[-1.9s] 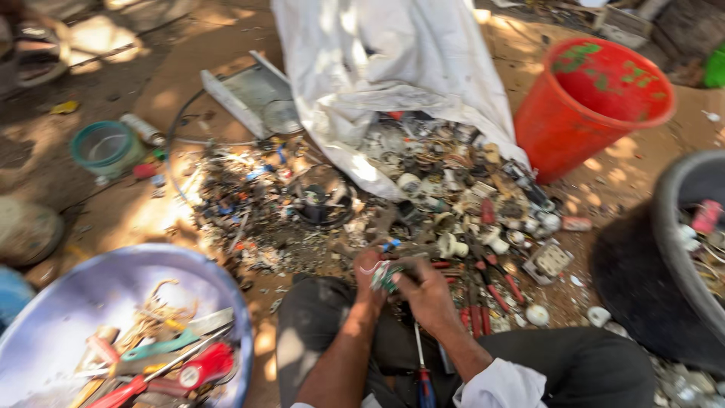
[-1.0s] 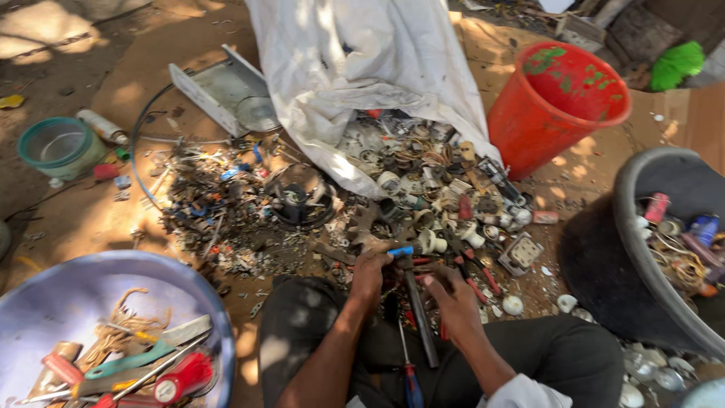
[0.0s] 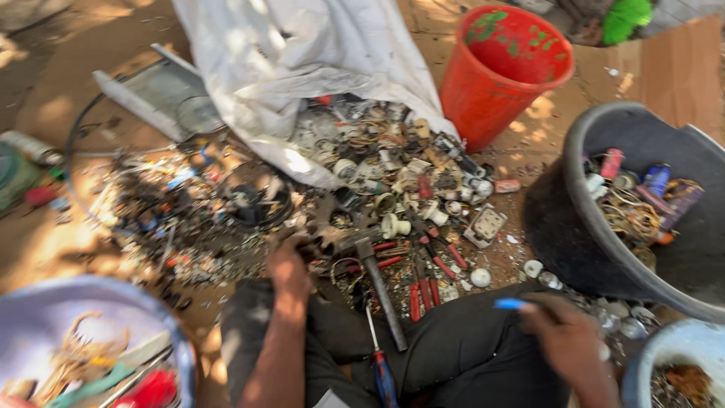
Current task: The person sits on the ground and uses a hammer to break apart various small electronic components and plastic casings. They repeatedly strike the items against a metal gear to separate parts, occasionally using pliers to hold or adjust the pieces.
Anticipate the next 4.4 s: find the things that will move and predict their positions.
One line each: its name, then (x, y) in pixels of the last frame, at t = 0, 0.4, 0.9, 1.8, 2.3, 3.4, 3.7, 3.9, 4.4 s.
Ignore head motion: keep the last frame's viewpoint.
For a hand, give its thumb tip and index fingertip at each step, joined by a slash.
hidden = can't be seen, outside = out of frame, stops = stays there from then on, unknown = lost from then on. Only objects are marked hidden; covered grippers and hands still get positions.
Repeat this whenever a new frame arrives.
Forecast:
hammer with dark metal handle: (378, 286) (378, 286) (378, 286) (378, 286) (375, 286) (343, 246) (351, 242) (358, 241) (343, 252)
small blue plastic piece: (510, 304) (229, 235) (113, 240) stops
left hand: (296, 236)/(296, 227) (278, 241)/(274, 235) (310, 236)/(309, 229) (322, 235)/(332, 217) (321, 248)/(305, 221) (321, 266)/(302, 231) (324, 265)/(302, 234) (329, 260)/(302, 232) (332, 255)/(308, 228)
right hand: (529, 310)/(528, 301) (333, 272)/(339, 257) (381, 204)/(376, 194) (383, 276)/(387, 259) (367, 264)/(367, 281) (349, 258)/(358, 259) (354, 258)/(360, 253) (359, 256)/(366, 256) (350, 265)/(358, 256)

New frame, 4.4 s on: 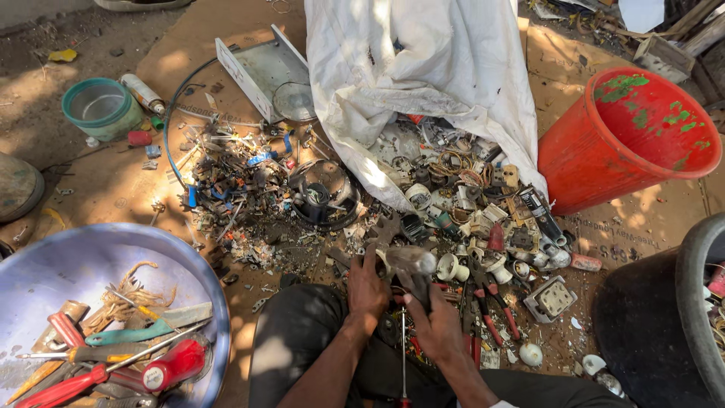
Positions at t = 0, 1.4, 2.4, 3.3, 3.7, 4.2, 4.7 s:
hammer with dark metal handle: (416, 283) (428, 283) (439, 306) (442, 297) stops
round white lamp holder: (382, 261) (391, 258) (329, 231) (333, 224) (342, 228) (350, 246) (352, 254)
left hand: (390, 275)/(374, 240) (404, 276)/(378, 240) (347, 246)/(317, 215) (350, 233)/(321, 211) (359, 242)/(330, 215) (365, 260)/(340, 229) (369, 275)/(339, 235)
right hand: (411, 294)/(419, 286) (424, 295)/(421, 293) (427, 314)/(447, 302) (374, 285)/(373, 284) (403, 297)/(401, 291) (434, 307)/(418, 305) (449, 324)/(432, 312)

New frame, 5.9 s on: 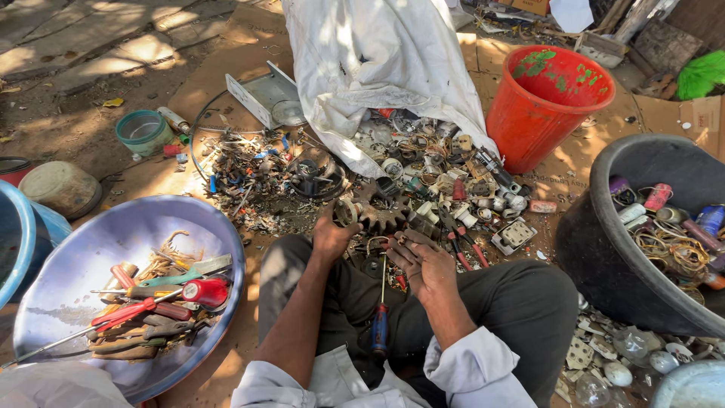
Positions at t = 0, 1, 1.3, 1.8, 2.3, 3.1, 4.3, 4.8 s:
round white lamp holder: (344, 213) (279, 200) (281, 194) (284, 190) (285, 192) (284, 190) (318, 189) (321, 201)
left hand: (360, 227)/(334, 201) (297, 199)/(275, 194) (296, 192)/(278, 188) (298, 189)/(281, 189) (300, 191)/(289, 187) (296, 188)/(287, 185) (322, 206)/(314, 180) (318, 218)/(331, 190)
right hand: (414, 245)/(406, 235) (384, 239)/(378, 232) (340, 236)/(339, 231) (363, 230)/(358, 230) (334, 247)/(331, 243) (329, 240)/(334, 233) (522, 310)/(530, 307) (444, 283)/(434, 281)

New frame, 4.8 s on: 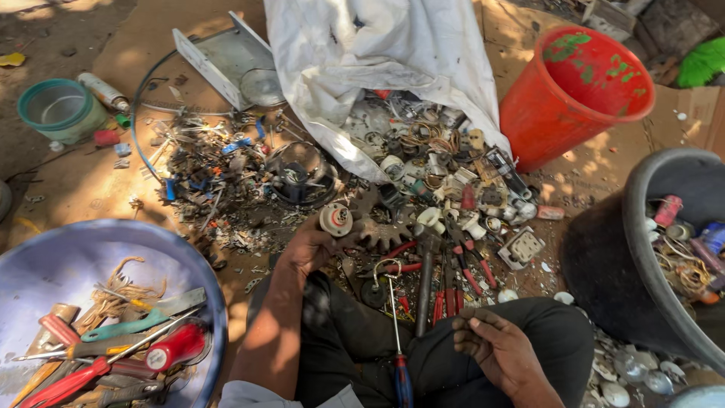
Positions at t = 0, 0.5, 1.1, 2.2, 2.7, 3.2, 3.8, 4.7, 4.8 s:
round white lamp holder: (336, 219) (382, 246) (427, 301) (331, 206) (332, 208) (320, 203) (315, 194) (324, 201) (321, 204)
left hand: (334, 243)/(348, 203) (377, 272)/(381, 230) (420, 318)/(435, 280) (333, 223)/(326, 195) (335, 230)/(329, 196) (325, 220)/(314, 193) (319, 209)/(314, 189) (324, 219)/(322, 187) (321, 220)/(321, 190)
right hand: (477, 320)/(463, 315) (409, 279)/(397, 276) (410, 264)/(394, 254) (480, 291)/(474, 259) unknown

